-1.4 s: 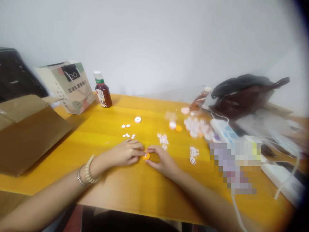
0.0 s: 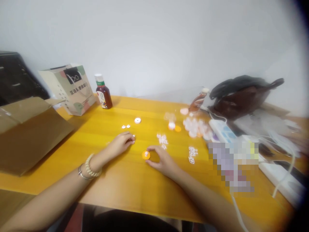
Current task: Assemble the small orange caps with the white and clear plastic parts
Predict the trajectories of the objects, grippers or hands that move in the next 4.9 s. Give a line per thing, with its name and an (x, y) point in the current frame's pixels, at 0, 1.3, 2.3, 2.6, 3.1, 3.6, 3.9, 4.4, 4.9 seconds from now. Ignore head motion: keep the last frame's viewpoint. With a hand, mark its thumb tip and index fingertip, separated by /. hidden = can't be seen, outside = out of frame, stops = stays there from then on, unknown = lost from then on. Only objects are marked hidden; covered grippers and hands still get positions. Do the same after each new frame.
small white gear: (134, 136) hidden hidden (145, 157) (145, 158) (145, 157) (145, 158) (146, 157) (146, 156)
left hand: (134, 142)/(135, 142) (136, 142)/(137, 143) (144, 157)/(146, 156) (141, 155)/(143, 156) (142, 160)/(144, 160) (145, 152)/(147, 152) stops

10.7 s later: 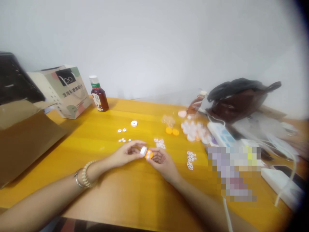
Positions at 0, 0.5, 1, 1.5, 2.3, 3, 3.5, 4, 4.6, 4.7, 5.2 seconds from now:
round white plastic cover: (143, 151) (144, 155) (144, 156) (144, 157) (144, 158) (143, 161) (143, 161) stops
white patterned plastic piece: hidden hidden hidden hidden hidden hidden hidden (179, 148) (163, 145) (160, 147) (154, 147)
white patterned plastic piece: hidden hidden hidden hidden hidden hidden hidden (180, 157) (173, 158) stops
left hand: (142, 156)/(145, 146) (145, 161)/(148, 150) (144, 160)/(148, 152) (145, 163)/(149, 155) (146, 165)/(150, 157) (142, 166)/(147, 160) (143, 167)/(149, 160) (144, 168)/(149, 162) (151, 145)/(156, 143) (154, 144)/(158, 142) (153, 143)/(154, 143)
right hand: (147, 159)/(149, 152) (146, 161)/(148, 153) (146, 163)/(147, 153) (146, 164)/(146, 155) (148, 159)/(149, 152) (165, 143)/(166, 143) (190, 152)/(197, 153) (179, 149)/(183, 152) (164, 144)/(168, 146) (160, 146)/(164, 148) (156, 149)/(156, 149)

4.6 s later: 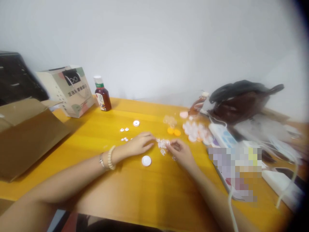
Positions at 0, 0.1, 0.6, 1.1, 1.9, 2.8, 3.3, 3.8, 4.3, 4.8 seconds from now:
white patterned plastic piece: (165, 145) (162, 146) (156, 147) (152, 148) (149, 155) (149, 155) (149, 155) (148, 155) (150, 155) (148, 159)
white patterned plastic piece: hidden hidden hidden (142, 146) (147, 152) (148, 152) (148, 153) (148, 152) (150, 153) (147, 157)
left hand: (153, 145)/(158, 142) (156, 143)/(160, 142) (155, 142)/(156, 143) (143, 147)/(143, 143) (146, 154)/(151, 150) (148, 155)/(150, 150) (149, 154)/(148, 154) (149, 152)/(149, 153) (149, 153)/(152, 151) (156, 150)/(164, 150)
right hand: (166, 144)/(170, 146) (163, 146)/(166, 147) (158, 148)/(158, 149) (152, 149)/(155, 149) (153, 154)/(150, 155) (151, 156)/(149, 156) (150, 156)/(149, 157) (152, 157)/(150, 156) (151, 159)/(153, 155) (149, 161)/(151, 162)

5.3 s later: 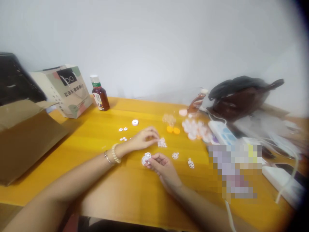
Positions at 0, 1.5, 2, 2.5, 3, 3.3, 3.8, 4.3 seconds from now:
white patterned plastic piece: (147, 157) (148, 154) (148, 154) (149, 151) (148, 150) (146, 155) (146, 158) (147, 158)
white patterned plastic piece: (159, 140) (146, 151) (147, 152) (149, 149) (148, 149) (146, 153) hidden hidden
left hand: (158, 141)/(159, 142) (146, 152)/(152, 151) (146, 152)/(152, 151) (149, 149)/(149, 148) (149, 150)/(149, 150) (146, 155)/(147, 154) (147, 160)/(149, 159) (147, 160)/(147, 160)
right hand: (150, 158)/(152, 160) (152, 154)/(149, 153) (152, 154)/(150, 153) (151, 153)/(151, 154) (149, 154)/(150, 153) (145, 166)/(147, 156) stops

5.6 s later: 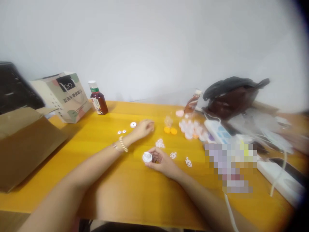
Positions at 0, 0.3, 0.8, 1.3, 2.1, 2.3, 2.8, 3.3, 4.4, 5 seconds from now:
white patterned plastic piece: (147, 155) (149, 149) hidden hidden (147, 153) (148, 152) (147, 153) (147, 153) hidden hidden
clear plastic dome: hidden (142, 141) (147, 149) stops
left hand: (153, 128)/(155, 124) (140, 138)/(140, 132) (145, 151)/(146, 145) (146, 151)/(147, 146) (144, 150)/(146, 146) (144, 149)/(146, 146) (145, 152)/(145, 147) (143, 149)/(150, 141) (148, 152)/(145, 149) (147, 151)/(140, 151)
right hand: (146, 164)/(148, 155) (147, 158)/(148, 151) (147, 158)/(146, 153) (147, 158)/(147, 153) (148, 159)/(146, 159) (148, 159)/(147, 159) (146, 161)/(145, 159) (148, 159)/(147, 163) (146, 161)/(145, 159) (146, 159)/(148, 155)

